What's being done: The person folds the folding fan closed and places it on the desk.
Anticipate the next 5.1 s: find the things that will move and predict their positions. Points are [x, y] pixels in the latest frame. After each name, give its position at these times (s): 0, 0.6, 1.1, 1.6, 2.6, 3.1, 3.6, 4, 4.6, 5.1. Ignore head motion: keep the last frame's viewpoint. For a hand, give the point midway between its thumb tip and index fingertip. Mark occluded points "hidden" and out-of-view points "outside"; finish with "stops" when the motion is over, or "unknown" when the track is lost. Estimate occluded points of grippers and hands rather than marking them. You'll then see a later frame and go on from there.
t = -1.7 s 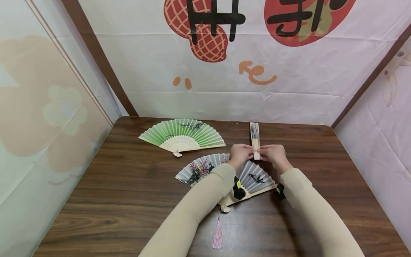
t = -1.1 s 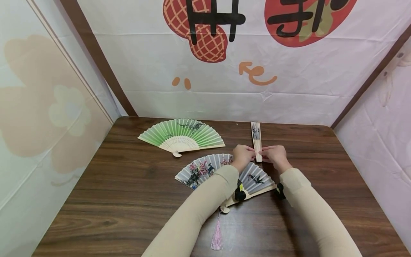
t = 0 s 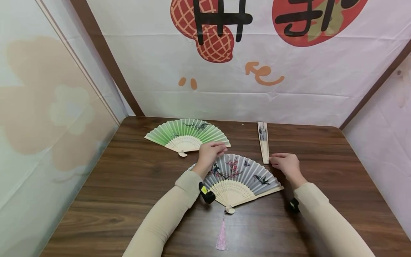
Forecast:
gray floral folding fan with pink tassel: [231, 180] [231, 180] [231, 180] [231, 180] [232, 182] [231, 181] [232, 183] [233, 189] [231, 182] [229, 173]
left hand: [216, 144] [194, 151] [178, 160] [175, 166] [173, 170] [173, 170] [171, 171] [172, 172] [173, 170] [174, 162]
right hand: [262, 156] [263, 169] [254, 185] [247, 201] [235, 198] [235, 199] [234, 198] [234, 198] [232, 194] [232, 186]

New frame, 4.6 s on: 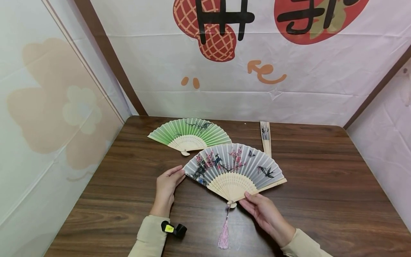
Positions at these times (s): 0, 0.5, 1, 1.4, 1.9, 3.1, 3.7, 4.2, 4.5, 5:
gray floral folding fan with pink tassel: [234, 172] [233, 164] [233, 155] [234, 153] [234, 152] [233, 155] [232, 155] stops
left hand: [175, 168] [177, 160] [178, 151] [180, 148] [182, 146] [183, 146] [184, 146] stops
right hand: [235, 192] [235, 183] [238, 176] [238, 172] [236, 169] [232, 173] [232, 174] stops

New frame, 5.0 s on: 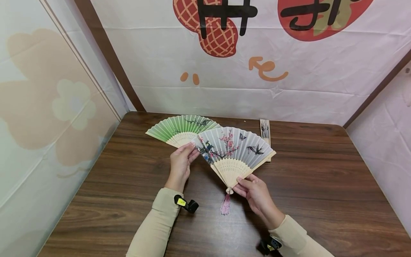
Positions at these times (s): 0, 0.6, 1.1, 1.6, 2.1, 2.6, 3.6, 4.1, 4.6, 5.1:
gray floral folding fan with pink tassel: [232, 157] [233, 158] [231, 159] [229, 161] [229, 161] [229, 162] [228, 164] stops
left hand: [185, 144] [187, 144] [187, 143] [190, 143] [190, 142] [192, 142] [195, 143] [197, 143] stops
right hand: [229, 175] [229, 175] [227, 177] [226, 179] [224, 179] [222, 180] [220, 181] stops

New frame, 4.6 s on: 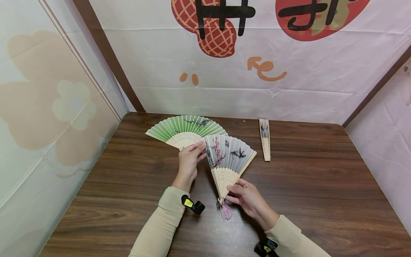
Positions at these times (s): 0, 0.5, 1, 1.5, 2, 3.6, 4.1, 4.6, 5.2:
gray floral folding fan with pink tassel: [227, 166] [227, 167] [227, 168] [227, 167] [227, 167] [230, 155] stops
left hand: [197, 143] [198, 143] [199, 144] [199, 144] [200, 145] [211, 153] unknown
right hand: [218, 183] [218, 184] [217, 184] [217, 185] [218, 184] [222, 170] stops

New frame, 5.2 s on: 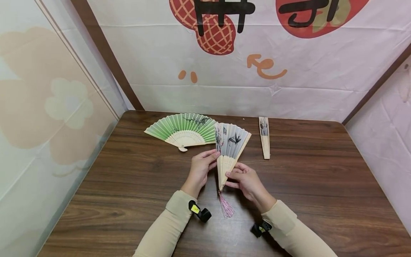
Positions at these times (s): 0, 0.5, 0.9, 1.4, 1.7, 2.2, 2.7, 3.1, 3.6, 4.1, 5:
gray floral folding fan with pink tassel: [228, 155] [228, 156] [227, 157] [227, 157] [227, 158] [227, 159] [227, 159] [225, 162] [224, 162] stops
right hand: [218, 169] [217, 170] [217, 170] [217, 170] [216, 171] [216, 171] [216, 171] [214, 174] [214, 175] stops

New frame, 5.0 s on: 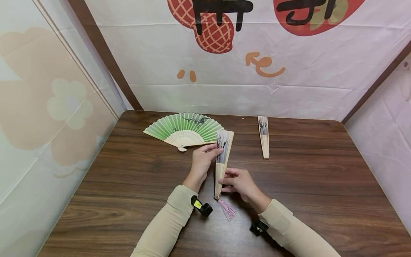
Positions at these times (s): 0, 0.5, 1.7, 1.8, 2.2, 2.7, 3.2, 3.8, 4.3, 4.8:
gray floral folding fan with pink tassel: [222, 163] [221, 164] [235, 143] [236, 142] [237, 140] stops
left hand: [213, 147] [214, 148] [220, 154] [220, 156] [222, 155] [227, 150] [226, 148] [227, 149] [225, 149] [212, 140]
right hand: [211, 176] [210, 177] [225, 154] [226, 153] [229, 152] [231, 152] [231, 150] [231, 151] [230, 151] [227, 145]

